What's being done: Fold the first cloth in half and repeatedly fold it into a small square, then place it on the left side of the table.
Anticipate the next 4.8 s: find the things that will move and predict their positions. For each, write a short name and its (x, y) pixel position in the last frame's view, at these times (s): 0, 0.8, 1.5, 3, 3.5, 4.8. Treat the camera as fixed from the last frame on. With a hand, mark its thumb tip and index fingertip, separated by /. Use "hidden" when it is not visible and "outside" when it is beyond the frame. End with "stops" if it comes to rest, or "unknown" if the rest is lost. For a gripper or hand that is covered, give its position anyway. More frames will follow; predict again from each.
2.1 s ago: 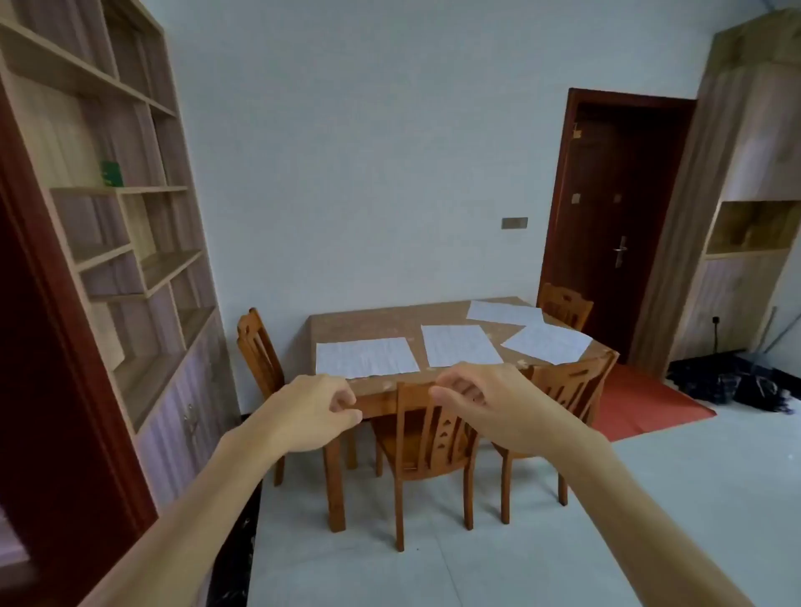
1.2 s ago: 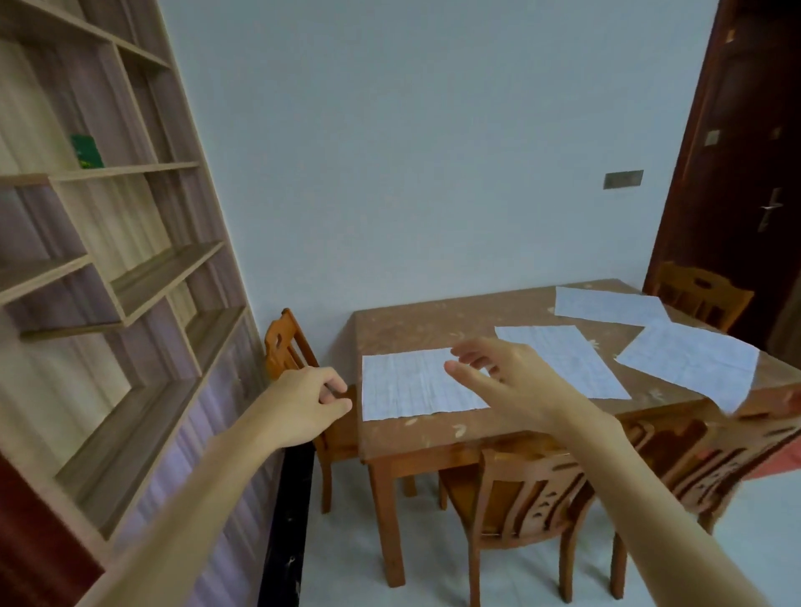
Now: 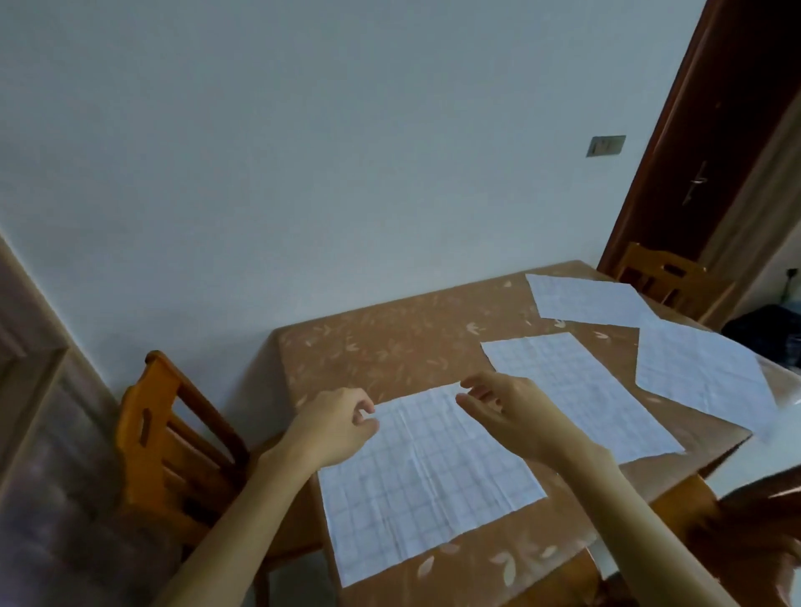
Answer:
white checkered cloth: (419, 476) (419, 476) (419, 476) (440, 472) (421, 488) (411, 512)
left hand: (380, 415)/(375, 408) (434, 403)/(434, 402) (462, 407)/(467, 409) (455, 382)/(457, 381) (399, 427)/(405, 426) (410, 485)/(428, 462)
right hand: (458, 393)/(459, 383) (487, 429)/(488, 428) (507, 470)/(510, 467) (540, 449)/(539, 443) (499, 517)/(494, 508) (431, 505)/(448, 481)

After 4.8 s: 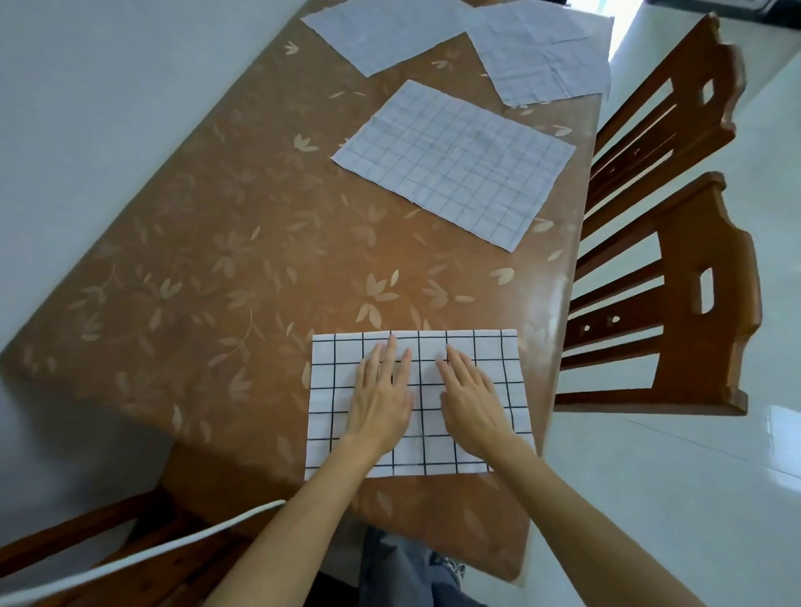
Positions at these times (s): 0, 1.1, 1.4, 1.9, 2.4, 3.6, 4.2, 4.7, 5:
white checkered cloth: (418, 403) (417, 400) (416, 401) (418, 401) (417, 401) (419, 401) (371, 393) (337, 400) (346, 399)
left hand: (408, 388)/(404, 350) (410, 388)/(394, 341) (411, 383)/(399, 336) (380, 379)/(350, 335) (417, 392)/(394, 344) (420, 386)/(417, 376) (359, 349)/(380, 361) (300, 368)/(309, 363) (323, 352)/(328, 368)
right hand: (446, 389)/(442, 352) (424, 380)/(431, 346) (419, 366)/(427, 331) (476, 353)/(495, 324) (500, 345)/(510, 344) (499, 393)/(511, 369) (370, 392)/(373, 360) (372, 341)/(351, 318) (349, 317)/(360, 342)

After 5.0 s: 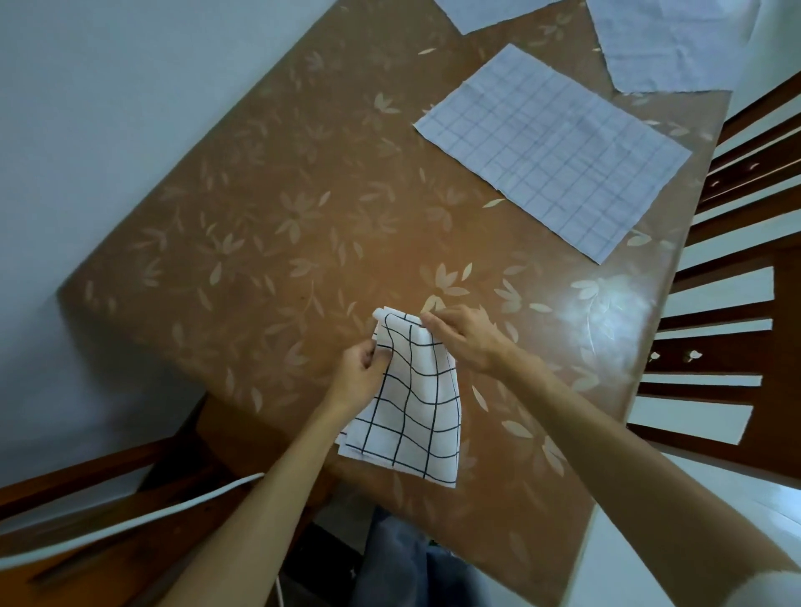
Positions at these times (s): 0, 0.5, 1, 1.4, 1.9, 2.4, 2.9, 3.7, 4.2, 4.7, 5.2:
white checkered cloth: (407, 398) (421, 395) (422, 395) (423, 395) (428, 397) (423, 401) (415, 405) (412, 375) (429, 376) (434, 389) (419, 406)
left hand: (391, 344)/(390, 361) (391, 346)/(385, 363) (392, 337)/(388, 348) (401, 345)/(392, 316) (429, 363)/(427, 318) (431, 350)/(428, 314) (431, 334)/(439, 330) (409, 333)/(401, 320) (389, 352)/(399, 332) (387, 353)/(398, 333) (373, 345)/(385, 356)
right hand: (424, 313)/(436, 345) (472, 337)/(501, 355) (484, 351)/(494, 350) (444, 377)/(452, 344) (442, 384)/(470, 347) (471, 372)/(488, 340) (493, 361)/(486, 343) (459, 362)/(462, 345) (483, 348)/(482, 340) (504, 367)/(491, 365) (493, 382)/(481, 387)

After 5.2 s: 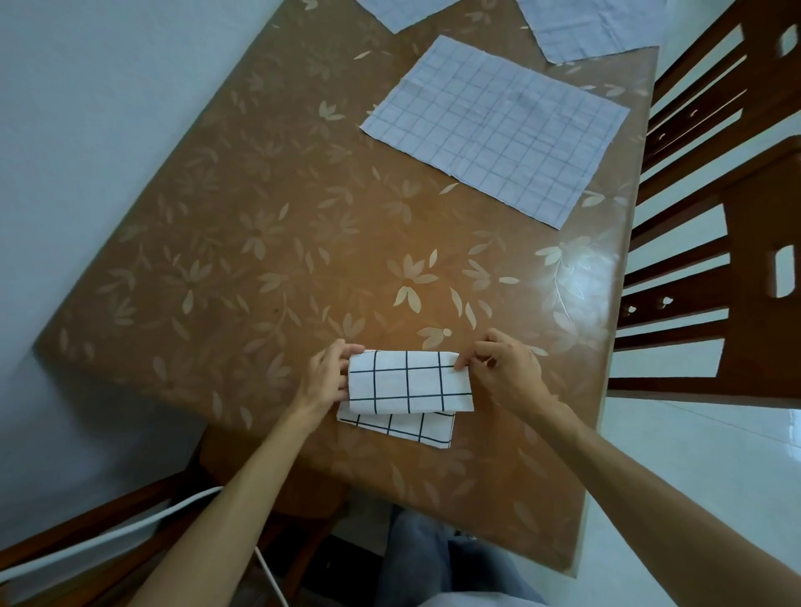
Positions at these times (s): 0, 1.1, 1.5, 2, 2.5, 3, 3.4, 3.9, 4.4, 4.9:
white checkered cloth: (404, 394) (395, 405) (394, 408) (390, 409) (389, 411) (388, 411) (395, 415) (327, 386) (306, 383) (314, 378)
left hand: (350, 343)/(364, 352) (355, 395)/(362, 367) (349, 403)/(364, 380) (371, 418)/(393, 370) (363, 413)/(377, 360) (402, 404)/(388, 361) (360, 376)/(361, 365) (297, 331)/(292, 324) (318, 360)/(300, 329) (315, 364)/(273, 338)
right hand: (471, 359)/(460, 365) (439, 429)/(455, 371) (434, 439)/(447, 377) (439, 433)/(442, 369) (409, 422)/(427, 378) (412, 422)/(434, 382) (441, 384)/(442, 379) (371, 364)/(368, 357) (342, 400)/(341, 368) (356, 386)/(357, 354)

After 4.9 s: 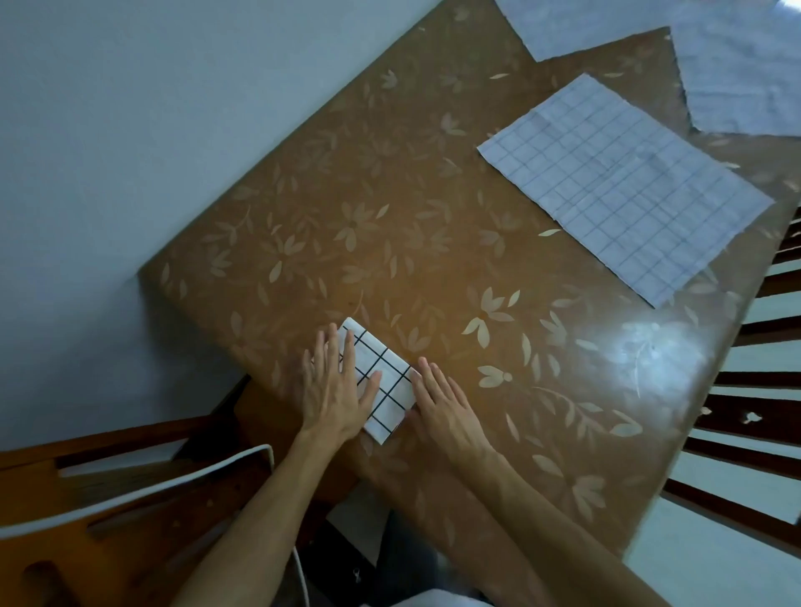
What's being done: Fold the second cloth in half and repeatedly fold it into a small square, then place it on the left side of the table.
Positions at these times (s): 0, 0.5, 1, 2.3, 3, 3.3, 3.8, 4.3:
white checkered cloth: (623, 185) (623, 185) (623, 185) (623, 185) (624, 182) (620, 187) (646, 209) (696, 274)
left hand: (376, 368)/(343, 330) (524, 421)/(496, 364) outside outside/(778, 246) (672, 270)/(642, 278) (665, 273)/(654, 291) (706, 303)/(712, 308) (787, 430)/(773, 396)
right hand: (409, 402)/(416, 370) (629, 450)/(617, 406) outside outside (770, 187)/(768, 173) (758, 195)/(754, 182) (792, 208)/(792, 210) outside

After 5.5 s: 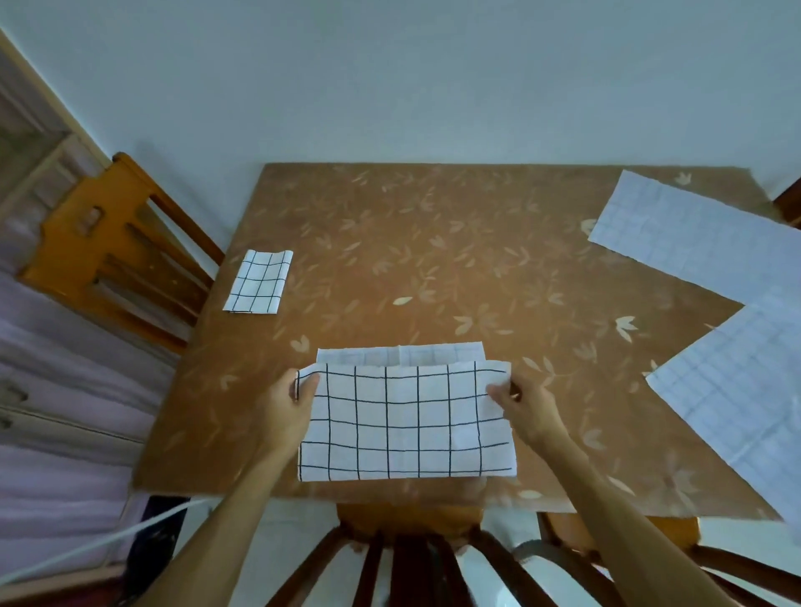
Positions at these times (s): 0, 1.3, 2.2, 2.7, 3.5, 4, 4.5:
white checkered cloth: (404, 415) (402, 389) (400, 392) (401, 393) (404, 398) (396, 399) (361, 408)
left hand: (314, 377)/(296, 403) (333, 346)/(311, 340) (384, 426)/(370, 384) (364, 430)/(350, 392) (434, 473)/(445, 462) (454, 480)/(444, 450) (382, 468)/(383, 468)
right hand: (492, 387)/(502, 400) (476, 354)/(493, 351) (426, 409)/(438, 378) (450, 418)/(464, 387) (491, 451)/(484, 436) (482, 469)/(475, 466) (439, 476)/(425, 457)

